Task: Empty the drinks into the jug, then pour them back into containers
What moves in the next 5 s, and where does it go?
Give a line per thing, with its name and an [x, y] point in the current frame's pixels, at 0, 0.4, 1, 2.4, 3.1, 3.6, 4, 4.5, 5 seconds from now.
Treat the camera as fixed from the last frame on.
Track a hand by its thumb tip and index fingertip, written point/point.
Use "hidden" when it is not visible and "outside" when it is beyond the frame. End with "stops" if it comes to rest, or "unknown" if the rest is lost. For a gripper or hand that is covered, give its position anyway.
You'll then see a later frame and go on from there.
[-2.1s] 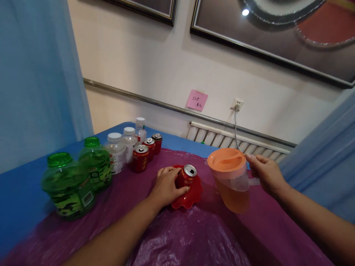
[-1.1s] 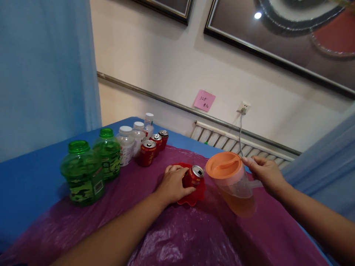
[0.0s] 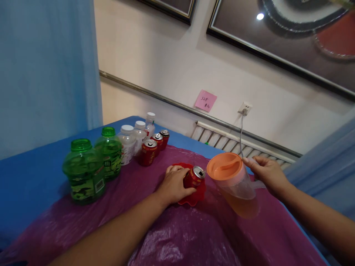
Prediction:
right hand: [242, 159]/[257, 172] [242, 158]/[258, 172] [243, 157]/[260, 169] [246, 155]/[264, 169] stops

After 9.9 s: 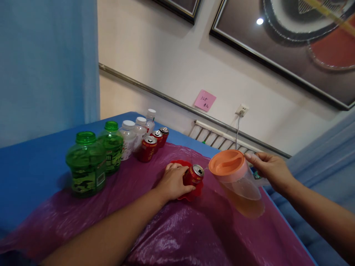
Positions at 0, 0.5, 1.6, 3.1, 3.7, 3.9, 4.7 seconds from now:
clear plastic jug with orange lid: [237, 183] [237, 183] [227, 181] [238, 171] stops
red drink can: [194, 176] hidden [195, 172] [199, 170] [204, 175] [207, 177] [244, 188]
right hand: [243, 155]/[259, 169] [244, 154]/[260, 169] [242, 160]/[250, 173] [214, 201]/[214, 189] [212, 204]/[212, 197] [208, 206]/[214, 185] [220, 204]/[229, 182]

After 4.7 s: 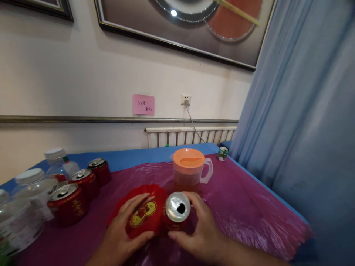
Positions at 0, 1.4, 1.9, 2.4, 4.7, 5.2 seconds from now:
red drink can: [177, 212] [232, 159] [233, 163] stops
red drink can: [68, 205] [68, 205] [68, 205] [68, 205] [68, 211] [116, 187]
left hand: [151, 226]/[147, 197] [134, 207]/[134, 195] [132, 206]/[132, 196] [109, 205]/[107, 192] [88, 207]/[60, 210] [131, 185]/[115, 181]
right hand: [173, 235]/[176, 200] [231, 158]/[234, 157] unknown

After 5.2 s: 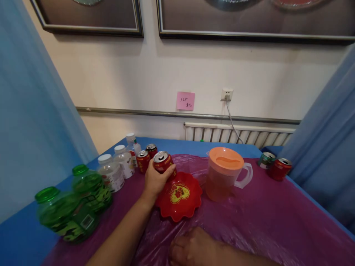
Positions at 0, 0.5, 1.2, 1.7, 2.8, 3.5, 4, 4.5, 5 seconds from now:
clear plastic jug with orange lid: [223, 174] [223, 174] [223, 174] [223, 174] [221, 178] [218, 179] stops
red drink can: [164, 164] [170, 175] [185, 180] [181, 177] [181, 179] [185, 182] stops
left hand: [174, 166]/[163, 159] [178, 178]/[167, 166] [181, 189]/[179, 167] [182, 185]/[178, 168] [183, 189]/[180, 173] [185, 197]/[182, 175] [185, 198]/[183, 177] [186, 200]/[184, 180] [187, 200]/[184, 181]
right hand: outside/[176, 261] [173, 258]/[174, 249] [181, 184]/[188, 165] [245, 171]/[254, 164] [235, 155]/[247, 169] [224, 155]/[238, 165] [219, 156]/[234, 165] [217, 156]/[235, 165] [217, 155]/[236, 163]

